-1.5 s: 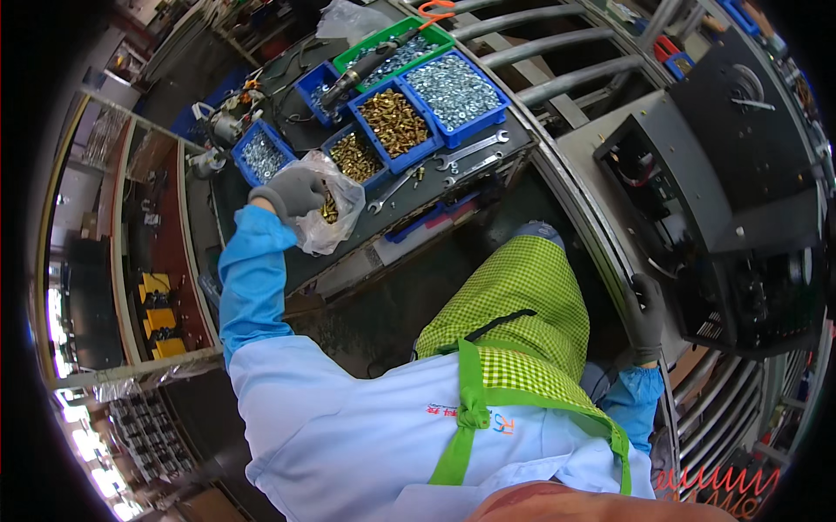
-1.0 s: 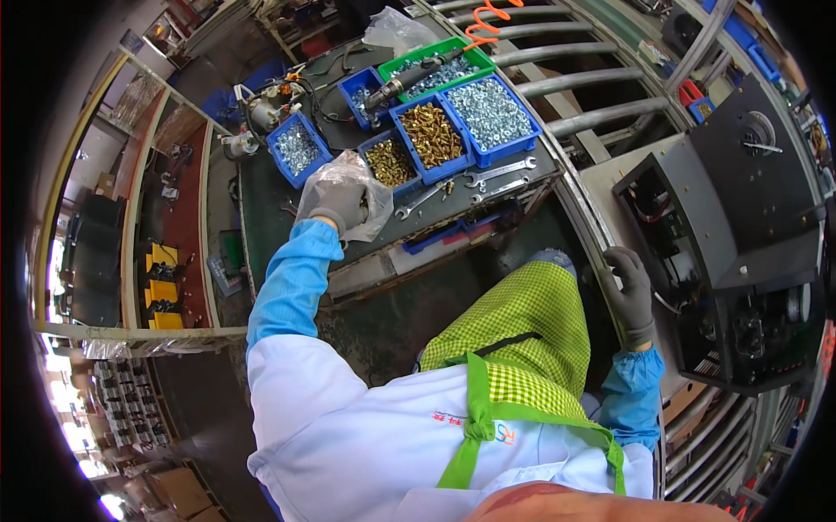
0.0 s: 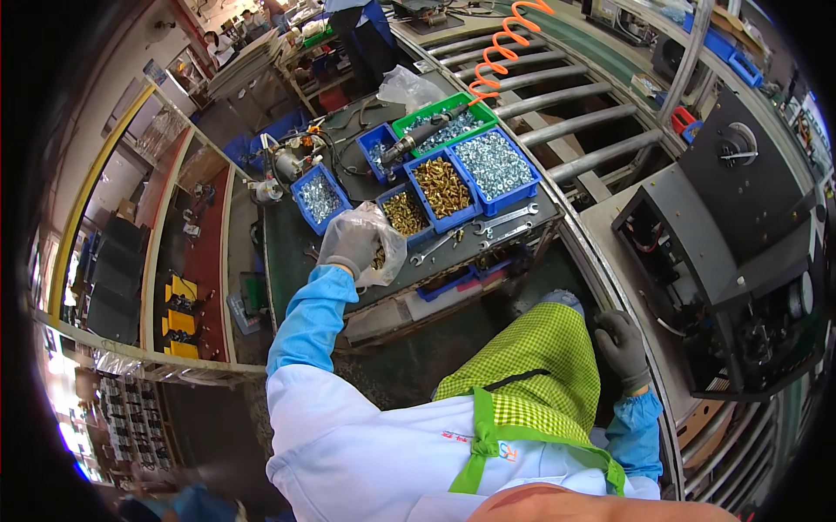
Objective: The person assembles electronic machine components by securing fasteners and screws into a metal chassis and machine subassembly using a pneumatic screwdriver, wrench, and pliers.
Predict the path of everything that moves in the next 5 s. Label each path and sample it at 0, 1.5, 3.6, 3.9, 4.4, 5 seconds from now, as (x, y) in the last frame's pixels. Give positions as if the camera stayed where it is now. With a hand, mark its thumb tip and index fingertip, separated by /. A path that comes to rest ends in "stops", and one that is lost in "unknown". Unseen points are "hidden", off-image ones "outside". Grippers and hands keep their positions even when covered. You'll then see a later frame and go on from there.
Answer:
left hand: (374, 241)/(376, 235) (389, 148)/(388, 140) (328, 201)/(327, 196) (325, 201)/(323, 197) (299, 163)/(301, 166) (403, 154)/(403, 145)
right hand: (602, 334)/(605, 320) (653, 345)/(654, 346) (653, 345)/(655, 344) (659, 342)/(660, 341) (675, 365)/(684, 357) (673, 368)/(678, 361)

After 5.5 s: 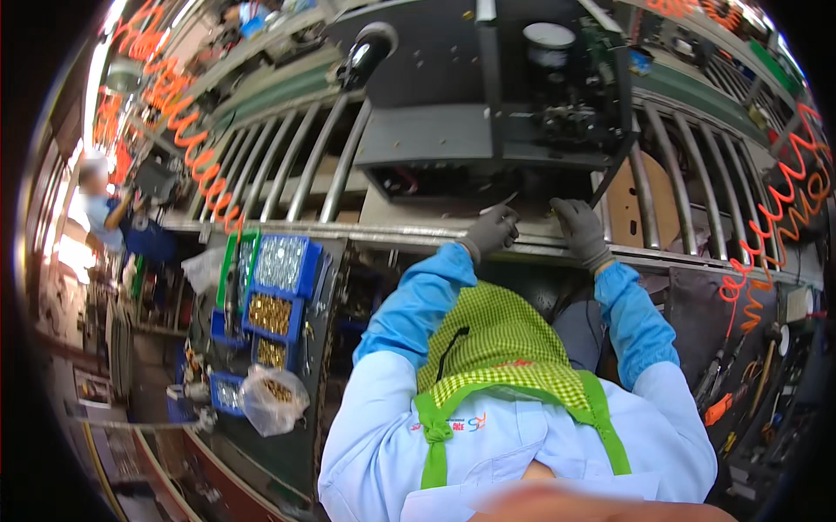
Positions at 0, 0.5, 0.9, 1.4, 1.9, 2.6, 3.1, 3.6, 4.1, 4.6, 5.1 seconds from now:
small brass bolt: (554, 214) (591, 230) (581, 210) hidden hidden hidden hidden hidden hidden hidden hidden
left hand: (517, 218)/(518, 218) (530, 227)/(533, 214) (520, 215)/(521, 202) (561, 147)/(568, 125) (556, 145)/(563, 109) (563, 142)/(568, 104) (568, 133)/(566, 103) (571, 137)/(571, 104) (522, 230)/(521, 220) (532, 231)/(535, 225) (567, 174)/(569, 163)
right hand: (564, 216)/(557, 201) (584, 229)/(581, 228) (584, 212)/(582, 209) (565, 188)/(564, 181) (558, 182)/(558, 165) (596, 168)/(581, 154) (578, 166)/(572, 152) (576, 169)/(574, 158) (579, 167)/(575, 155) stops

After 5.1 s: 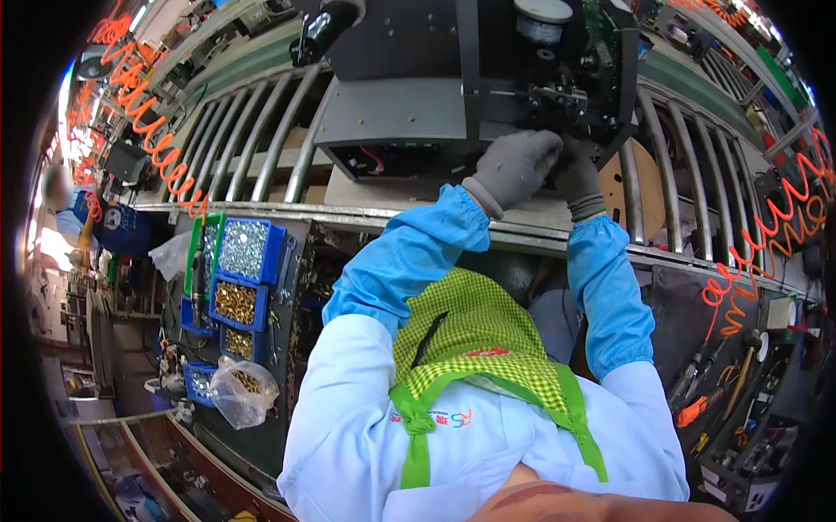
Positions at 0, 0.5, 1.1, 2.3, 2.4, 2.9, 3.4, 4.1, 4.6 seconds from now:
left hand: (552, 158)/(556, 146) (574, 123)/(581, 113) (580, 120)/(586, 103) (519, 203)/(517, 203) (522, 200)/(520, 202) (561, 136)/(563, 120) (574, 125)/(585, 106) (583, 133)/(593, 103) (593, 148)/(592, 104)
right hand: (564, 143)/(555, 134) (552, 158)/(558, 135) (560, 159)/(556, 143) (563, 152)/(565, 135) (564, 151)/(565, 134) (555, 144)/(546, 130) (557, 147)/(555, 129) (546, 165)/(549, 141) (539, 159)/(544, 134)

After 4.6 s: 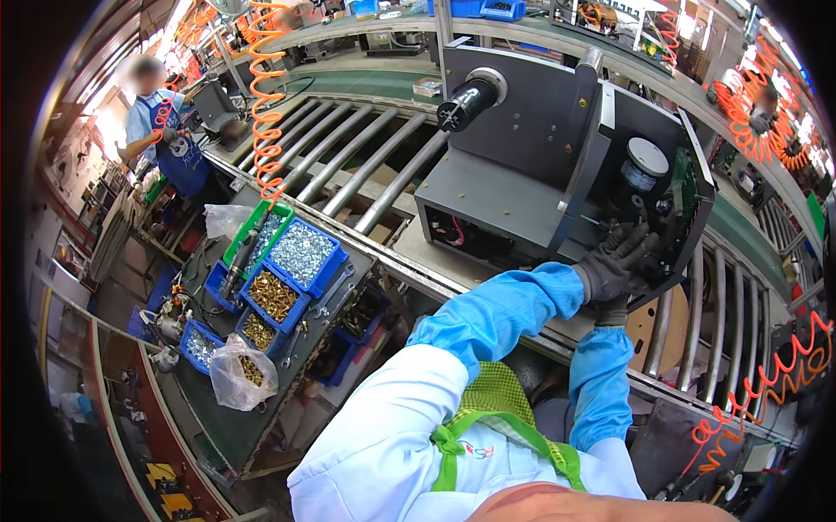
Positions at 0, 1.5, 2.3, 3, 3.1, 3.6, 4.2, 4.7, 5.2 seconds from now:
left hand: (641, 284)/(653, 245) (634, 286)/(644, 249) (637, 287)/(644, 252) (636, 286)/(651, 261) (634, 285)/(650, 264) (593, 261)/(596, 246) (594, 247)/(590, 239) (596, 247)/(590, 242) (578, 288)/(583, 274)

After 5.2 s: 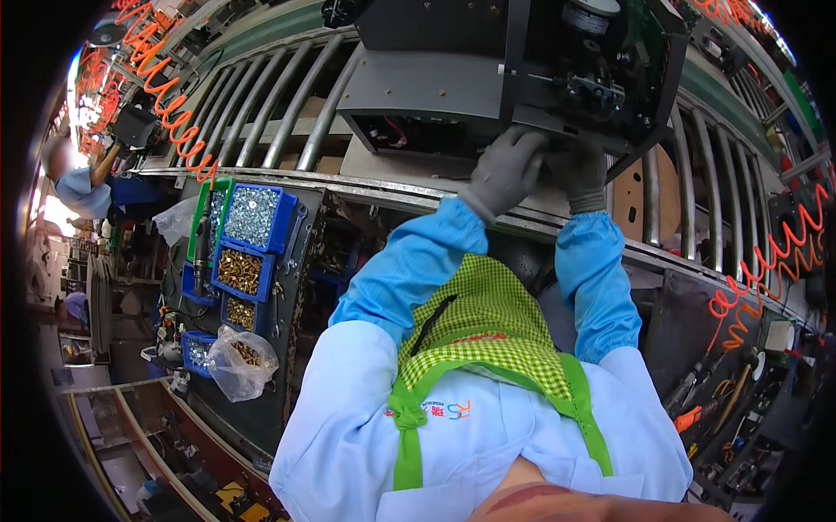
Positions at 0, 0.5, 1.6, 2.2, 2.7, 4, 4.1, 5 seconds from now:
left hand: (542, 157)/(543, 141) (508, 190)/(502, 190) (502, 187)/(497, 185) (507, 190)/(506, 189) (540, 136)/(541, 123) (551, 135)/(555, 118) (549, 142)/(552, 125) (517, 193)/(518, 191)
right hand: (563, 151)/(560, 137) (537, 142)/(539, 121) (538, 145)/(540, 120) (550, 131)/(545, 119) (562, 125)/(549, 117) (550, 146)/(550, 125) (551, 147)/(552, 125) (561, 135)/(551, 124)

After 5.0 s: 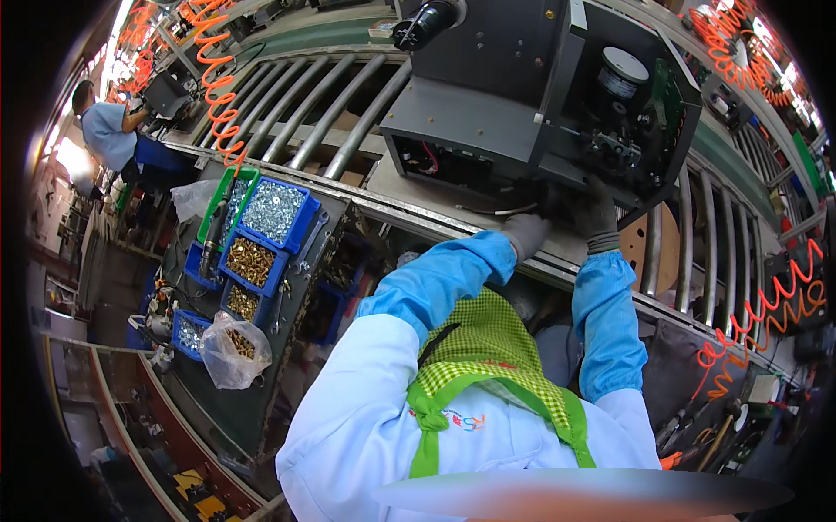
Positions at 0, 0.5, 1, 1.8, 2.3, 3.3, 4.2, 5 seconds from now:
left hand: (532, 234)/(533, 232) (565, 172)/(571, 161) (575, 169)/(579, 158) (588, 175)/(584, 167) (583, 175)/(576, 167) (581, 174)/(575, 163) (586, 173)/(579, 166) (588, 176)/(581, 166)

